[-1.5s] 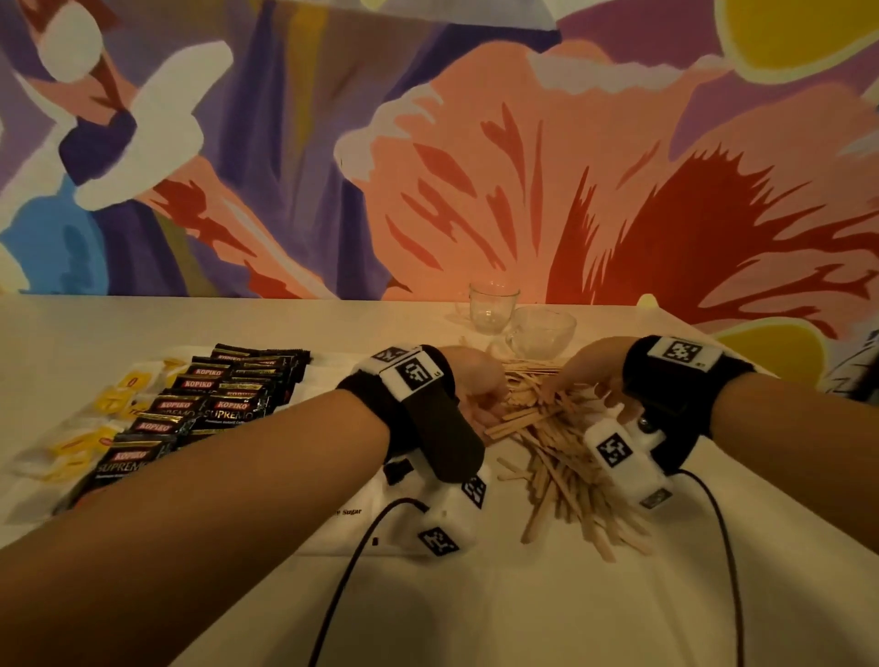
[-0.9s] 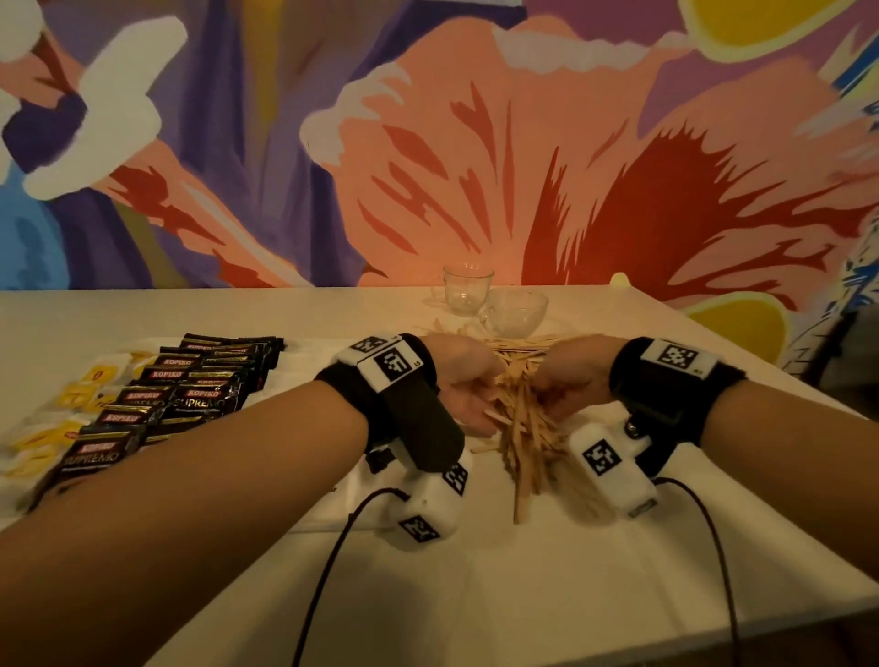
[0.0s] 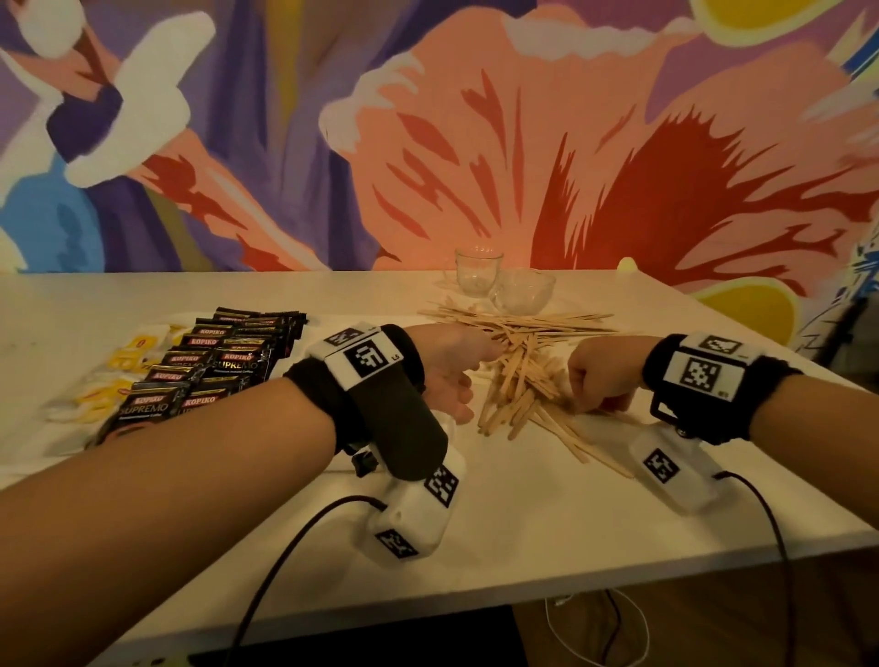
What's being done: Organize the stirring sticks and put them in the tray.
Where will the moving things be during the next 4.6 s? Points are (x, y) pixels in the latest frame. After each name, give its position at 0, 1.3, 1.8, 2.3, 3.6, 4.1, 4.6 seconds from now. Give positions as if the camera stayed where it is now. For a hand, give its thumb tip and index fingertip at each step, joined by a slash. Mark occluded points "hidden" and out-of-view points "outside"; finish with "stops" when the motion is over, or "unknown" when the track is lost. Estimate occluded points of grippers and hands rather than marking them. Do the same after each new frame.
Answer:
bundle of wooden stirring sticks: (522, 382) (508, 370) (520, 358) (530, 328) (537, 240) (506, 231) (498, 233)
right hand: (573, 410)/(581, 405) (491, 353)/(501, 366) (498, 353)/(506, 359) (518, 342)/(525, 346) (517, 222)/(519, 211) (485, 243)/(491, 210) (475, 248)/(480, 212)

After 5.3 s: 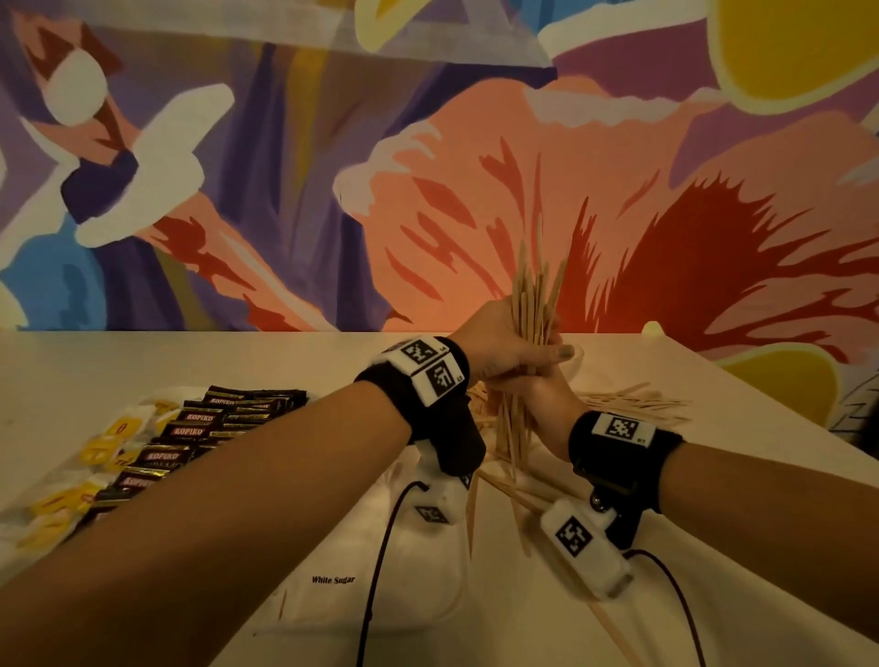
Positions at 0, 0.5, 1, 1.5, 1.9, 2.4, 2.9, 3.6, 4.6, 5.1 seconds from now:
white tray with sachets: (247, 488) (247, 488) (247, 488) (247, 488) (247, 488) (247, 488) (247, 488) (247, 488) (247, 488) (212, 500)
bundle of wooden stirring sticks: (526, 360) (528, 383) (520, 378) (510, 397) (505, 387) (499, 395) (467, 367) (446, 437) (429, 447) (429, 447)
left hand: (568, 351)/(557, 329) (565, 343)/(552, 263) (550, 283)/(557, 250) (552, 305)/(548, 239) (536, 315)/(551, 322) (543, 321)/(541, 351) (422, 381)/(433, 380) (396, 373)/(387, 414) (407, 354)/(416, 426) (495, 545)/(460, 535)
right hand: (489, 373)/(490, 373) (488, 401)/(486, 383) (496, 387)/(493, 372) (479, 397)/(478, 384) (469, 410)/(464, 402) (470, 405)/(465, 397) (451, 395)/(461, 396) (412, 445)/(419, 445) (418, 401)/(451, 423) (594, 385)/(587, 377)

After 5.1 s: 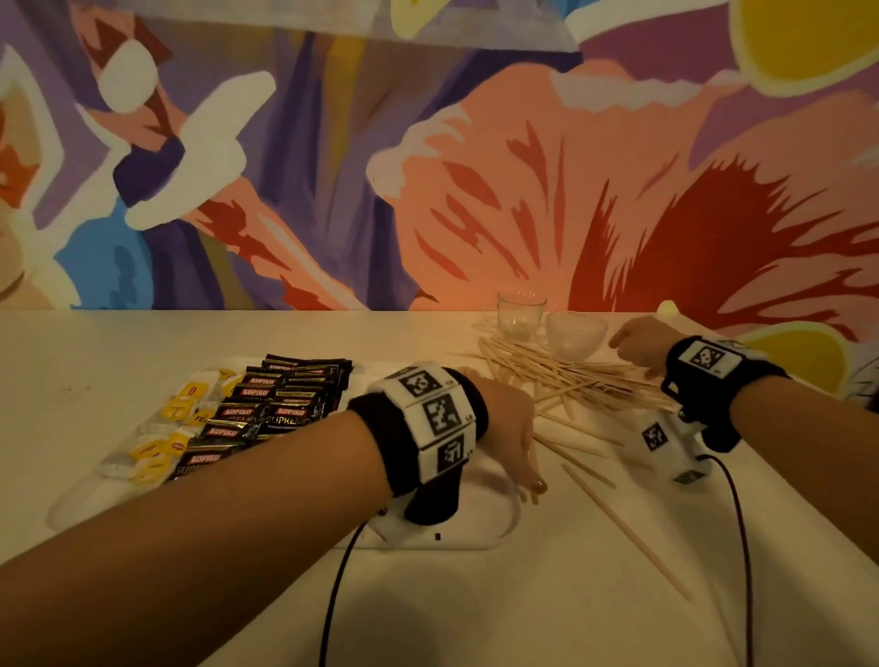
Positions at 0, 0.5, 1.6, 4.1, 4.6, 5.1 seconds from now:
white tray with sachets: (305, 437) (213, 432) (224, 426) stops
bundle of wooden stirring sticks: (577, 382) (573, 380) (538, 433) (538, 433) (517, 432) (531, 421)
left hand: (542, 482)/(508, 477) (435, 447)/(426, 421) (473, 403)/(476, 399) (482, 386)/(466, 409) (484, 346)/(510, 401) (489, 349)/(529, 409)
right hand: (620, 352)/(612, 347) (605, 384)/(614, 361) (575, 386)/(572, 383) (528, 388)/(537, 400) (494, 396)/(497, 408) (498, 395)/(498, 393)

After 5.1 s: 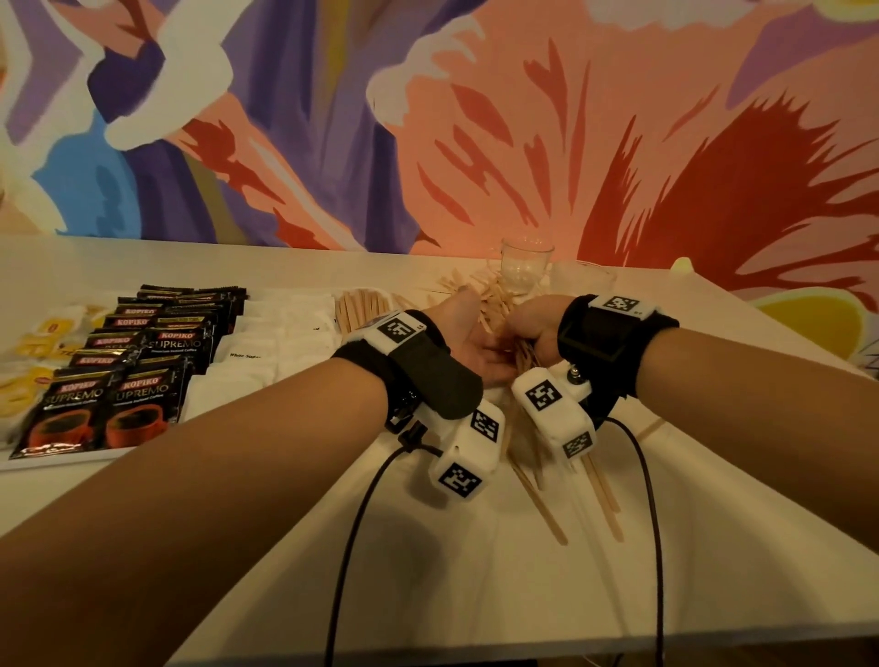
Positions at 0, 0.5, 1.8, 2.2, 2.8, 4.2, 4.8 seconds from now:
bundle of wooden stirring sticks: (519, 355) (549, 252) (523, 254) (503, 285) (472, 280) (254, 347) (296, 367)
left hand: (487, 291)/(525, 356) (470, 239)/(486, 278) (552, 225)/(536, 152) (524, 222)/(555, 194) (501, 246)/(512, 219) (395, 220)/(389, 234) (358, 354)/(358, 351)
right hand: (494, 342)/(493, 339) (523, 241)/(518, 251) (477, 290)/(478, 282) (474, 296)/(473, 286) (455, 293)/(445, 279) (350, 354)/(341, 350) (362, 376)/(346, 366)

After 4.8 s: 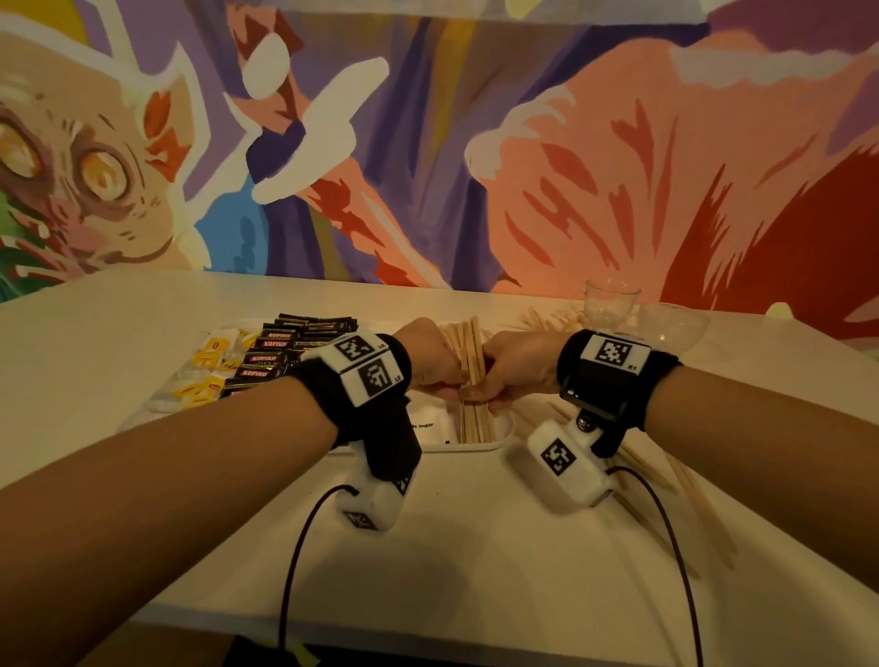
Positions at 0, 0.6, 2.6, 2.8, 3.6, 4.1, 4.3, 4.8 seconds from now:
bundle of wooden stirring sticks: (652, 481) (652, 481) hidden (655, 442) (590, 337) (600, 343) (597, 339) (582, 362)
right hand: (469, 401)/(457, 391) (526, 420)/(526, 414) unknown

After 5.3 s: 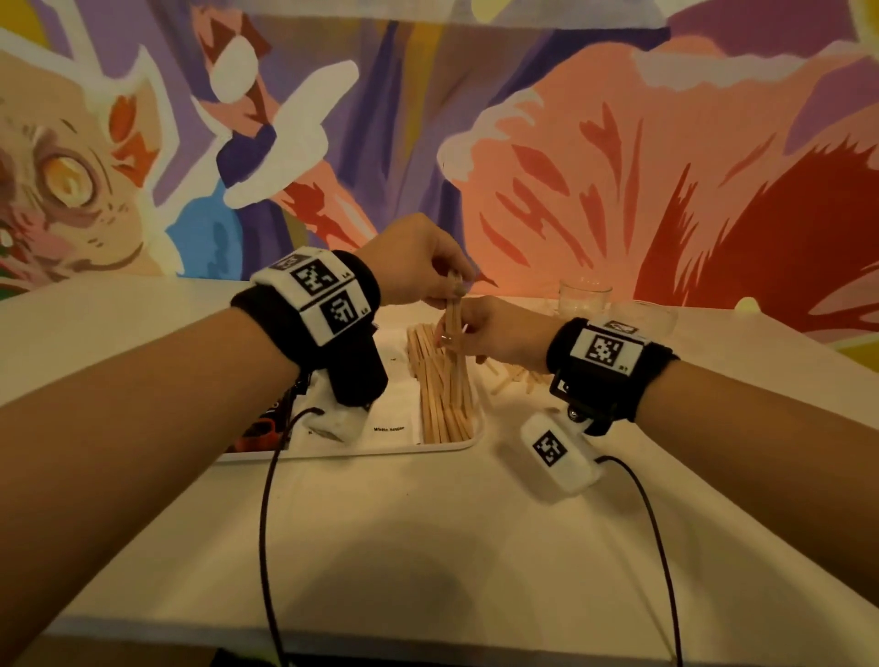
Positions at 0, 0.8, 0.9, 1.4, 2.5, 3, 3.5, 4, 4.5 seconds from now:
white tray with sachets: (295, 378) (295, 378) (295, 378) (275, 376) (254, 375) stops
bundle of wooden stirring sticks: (456, 344) (449, 376) stops
bundle of wooden stirring sticks: (515, 375) (515, 375) (515, 375) (526, 339) (530, 341) (529, 342) (533, 335) (553, 240) (525, 233)
left hand: (466, 283)/(473, 273) (451, 336)/(460, 323) (477, 357)/(488, 359) (468, 386)/(440, 396) (509, 319)/(512, 357) (520, 317)/(507, 351) (502, 334)/(512, 361) (494, 216)/(506, 250) (550, 240)/(537, 205)
right hand: (439, 340)/(435, 343) (489, 337)/(486, 327) (540, 311)/(533, 310) (519, 359)/(518, 335) (522, 353)/(523, 364) (512, 355)/(512, 366) (513, 350)/(506, 346) (526, 258)/(514, 250) (509, 290)/(503, 252)

